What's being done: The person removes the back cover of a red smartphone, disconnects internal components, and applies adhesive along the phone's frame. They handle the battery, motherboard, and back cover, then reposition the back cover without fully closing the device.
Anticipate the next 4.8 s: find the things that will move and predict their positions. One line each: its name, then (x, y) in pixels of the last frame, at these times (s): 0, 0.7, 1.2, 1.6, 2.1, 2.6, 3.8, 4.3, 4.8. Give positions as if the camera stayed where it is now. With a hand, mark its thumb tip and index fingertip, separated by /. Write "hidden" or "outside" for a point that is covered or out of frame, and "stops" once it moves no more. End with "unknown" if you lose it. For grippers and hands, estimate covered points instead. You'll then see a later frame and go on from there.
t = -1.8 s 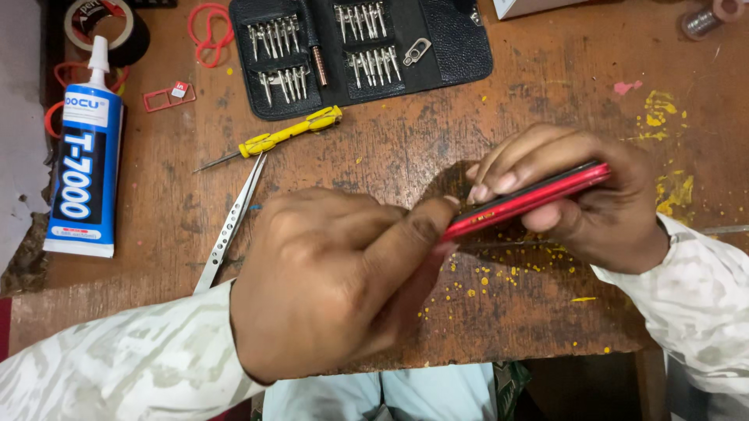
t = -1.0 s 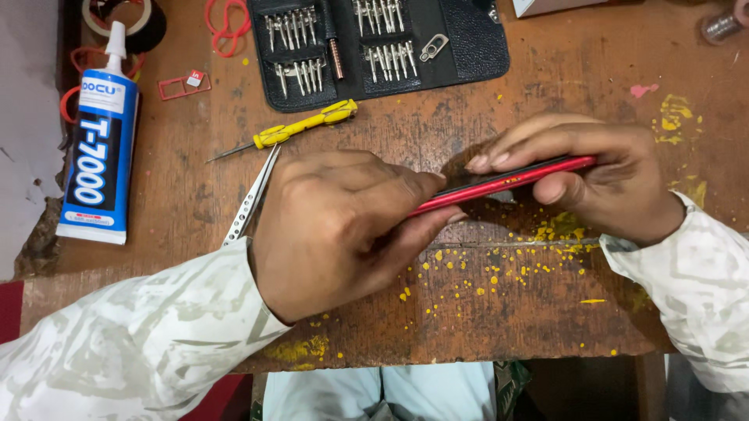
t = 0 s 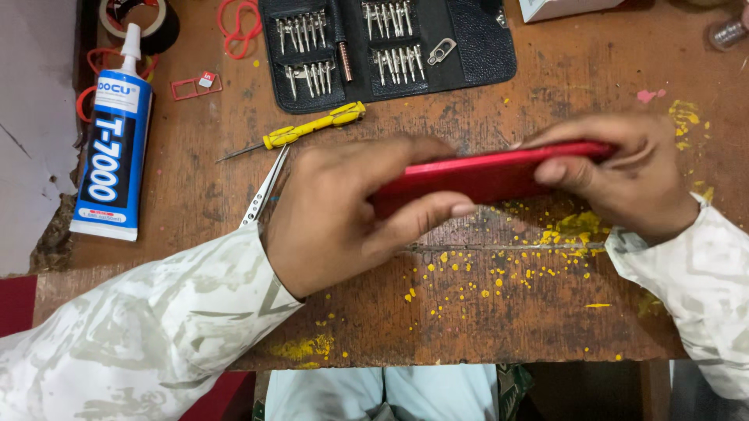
red smartphone body: (491, 172) (521, 158) (524, 158) (518, 158) (489, 163) (475, 196) (483, 206) (461, 214) (461, 214)
red phone back cover: (491, 177) (521, 157) (523, 155) (517, 155) (487, 163) (473, 192) (467, 204) (478, 206) (579, 300)
left hand: (461, 213)/(447, 157) (438, 186)/(438, 79) (440, 197)/(432, 78) (443, 212)/(441, 83) (426, 201)/(434, 109) (416, 243)/(420, 149) (432, 256)/(435, 179) (439, 244)/(446, 179) (433, 261)/(450, 237)
right hand: (539, 172)/(526, 153) (589, 109)/(572, 119) (582, 111)/(570, 120) (567, 114)/(560, 115) (554, 161)/(529, 115) (512, 257)/(490, 139) (557, 273)/(504, 163) (645, 118)/(583, 75) (676, 64)/(680, 35)

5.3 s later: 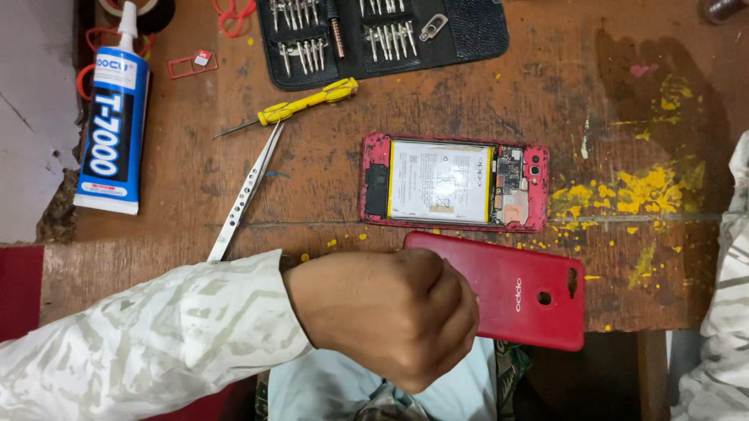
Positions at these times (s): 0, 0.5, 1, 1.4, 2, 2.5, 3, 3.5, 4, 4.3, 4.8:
red smartphone body: (454, 182) (454, 182) (454, 182) (454, 182) (454, 182) (454, 182) (454, 182) (454, 182) (454, 182) (454, 182) (470, 181)
small metal camera lens cover: (433, 27) (433, 27) (433, 27) (440, 44) (453, 156) (452, 150) (454, 147) (455, 152) (435, 127) (453, 153) (538, 165)
left hand: (433, 328)/(432, 298) (457, 339)/(425, 304) (469, 347)/(422, 316) (444, 309)/(424, 290) (432, 173)/(434, 133) (421, 153)/(426, 146) (424, 152)/(425, 150) (437, 169)/(433, 172) (414, 149)/(412, 149) (434, 177)/(426, 170) (438, 234)/(448, 175)
right hand: (643, 65)/(652, 25) (597, 82)/(603, 39) (481, 49)/(472, 14) (454, 47)/(466, 34) (472, 170)/(464, 153) (483, 144)/(470, 147) (483, 151)/(466, 146) (489, 135)/(480, 105) (474, 164)/(466, 92) (484, 153)/(471, 127) (551, 167)/(540, 157)

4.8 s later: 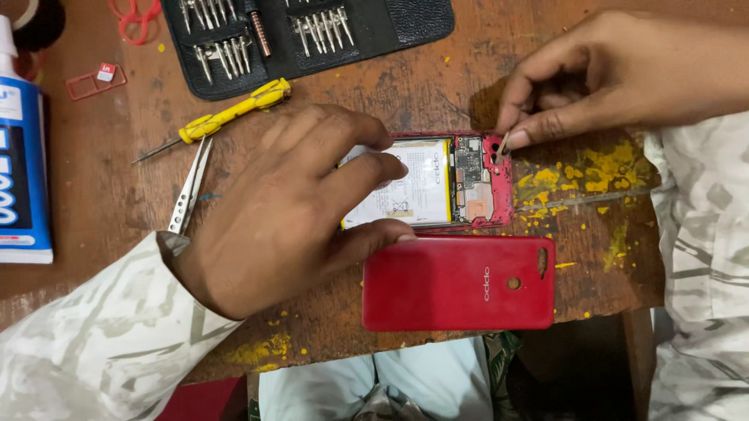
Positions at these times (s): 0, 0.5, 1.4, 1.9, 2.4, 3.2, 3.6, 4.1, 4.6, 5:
red smartphone body: (412, 181) (421, 181) (419, 186) (396, 205) (393, 207) (412, 197) (417, 200) stops
small metal camera lens cover: (502, 146) (496, 157) (500, 164) (492, 186) (492, 188) (494, 191) (497, 195) stops
left hand: (393, 237)/(395, 173) (385, 241)/(393, 179) (382, 251)/(402, 153) (371, 257)/(397, 152) (401, 247)/(412, 159) (476, 315)/(482, 211) (473, 315)/(489, 212) (472, 316)/(481, 222) stops
right hand: (516, 147)/(506, 136) (509, 162)/(505, 146) (509, 178)/(509, 153) (500, 197)/(495, 159) (498, 198)/(495, 162) (507, 174)/(492, 165) (498, 186)/(497, 167) stops

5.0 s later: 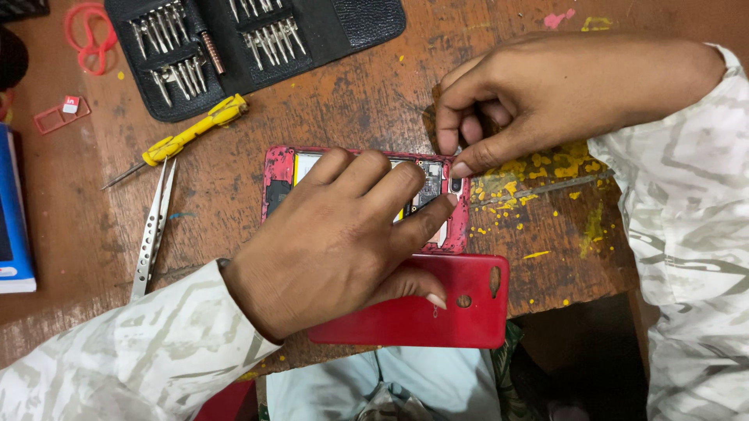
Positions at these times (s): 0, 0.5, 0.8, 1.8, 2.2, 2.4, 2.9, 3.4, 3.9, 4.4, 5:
left hand: (439, 306)/(439, 205) (440, 295)/(432, 186) (441, 296)/(434, 183) (432, 295)/(442, 203) (433, 292)/(444, 203) (434, 291)/(446, 203) (436, 290)/(448, 203) (437, 294)/(453, 207) (439, 293)/(455, 205) (435, 296)/(454, 207) (437, 304)/(445, 217)
right hand: (463, 170)/(457, 158) (463, 170)/(458, 156) (465, 180)/(461, 158) (459, 173)/(458, 153) (459, 161)/(455, 153) (455, 157)/(459, 155) (451, 162)/(453, 151) (456, 171)/(456, 154) stops

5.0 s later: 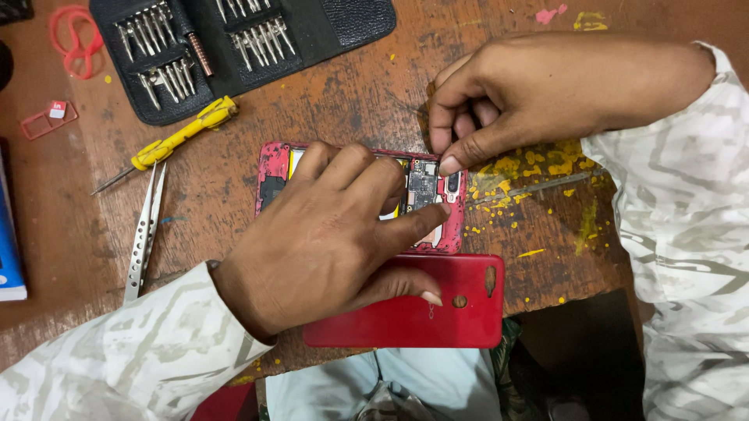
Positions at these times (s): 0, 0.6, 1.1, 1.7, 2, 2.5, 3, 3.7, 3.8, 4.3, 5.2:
blue and white T-7000 glue tube: (8, 232) (8, 232) (8, 232) (8, 232) (8, 232) (8, 232) (8, 232) outside outside (281, 210) (83, 89)
white glue tube cap: outside outside outside outside outside outside outside (190, 64) (226, 59) (409, 38) (392, 23)
left hand: (431, 303)/(438, 215) (399, 364)/(388, 311) (412, 348)/(409, 306) (420, 346)/(416, 316) (420, 340)/(412, 312) (424, 343)/(418, 314) (231, 265)/(192, 214) outside outside/(1, 184) (243, 179)/(321, 121) (175, 71)/(205, 76)
right hand: (448, 172)/(449, 156) (453, 172)/(450, 156) (531, 228)/(527, 174) (572, 294)/(578, 255) (579, 296)/(584, 259) (585, 261)/(584, 228) (622, 178)/(638, 128) (374, 89)/(353, 44) (372, 75)/(342, 43) (414, 59)/(380, 59) (377, 38)/(370, 23)

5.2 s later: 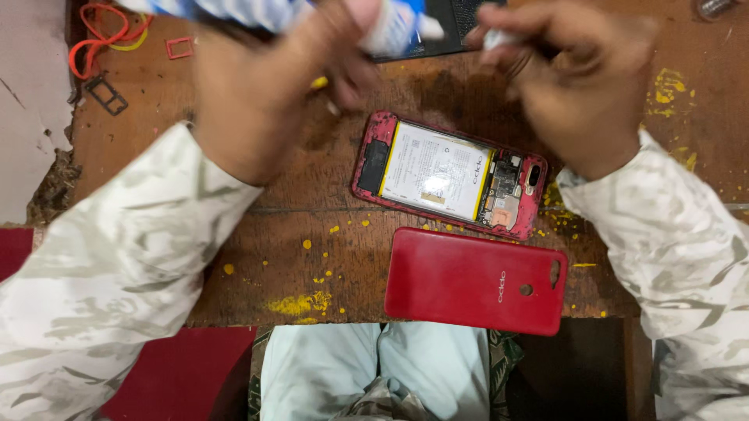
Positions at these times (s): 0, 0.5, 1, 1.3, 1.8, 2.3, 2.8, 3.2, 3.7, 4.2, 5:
red smartphone body: (448, 177) (448, 177) (448, 177) (448, 177) (448, 177) (448, 177) (434, 170) (433, 169) (465, 179) (467, 184) (458, 176)
red phone back cover: (475, 282) (475, 282) (475, 282) (475, 282) (475, 282) (431, 297) (141, 136) (157, 135) (161, 156) (139, 108) (120, 125)
blue and white T-7000 glue tube: (281, 14) (264, 14) (391, 138) (408, 134) (408, 271) (396, 360) (168, 241) (191, 202) (167, 193) (164, 189) (327, 215)
white glue tube cap: (496, 40) (493, 32) (488, 32) (504, 52) (537, 61) hidden hidden hidden hidden hidden hidden
left hand: (358, 14)/(364, 30) (352, 13)/(357, 17) (393, 110)/(447, 54) (396, 120)/(463, 95) (416, 263)/(483, 230) (388, 355)/(413, 348) (178, 233)/(165, 186) (199, 214)/(190, 153) (204, 228)/(180, 144) (213, 233)/(194, 144) (368, 258)/(395, 197)
right hand: (489, 43)/(488, 29) (479, 44)/(484, 16) (481, 45)/(483, 21) (499, 63)/(501, 41) (523, 78)/(527, 44) (477, 127)/(476, 70) (446, 167)/(432, 96) (446, 171)/(427, 112) (468, 183)/(433, 97) (466, 187)/(431, 91) (460, 176)/(435, 77)

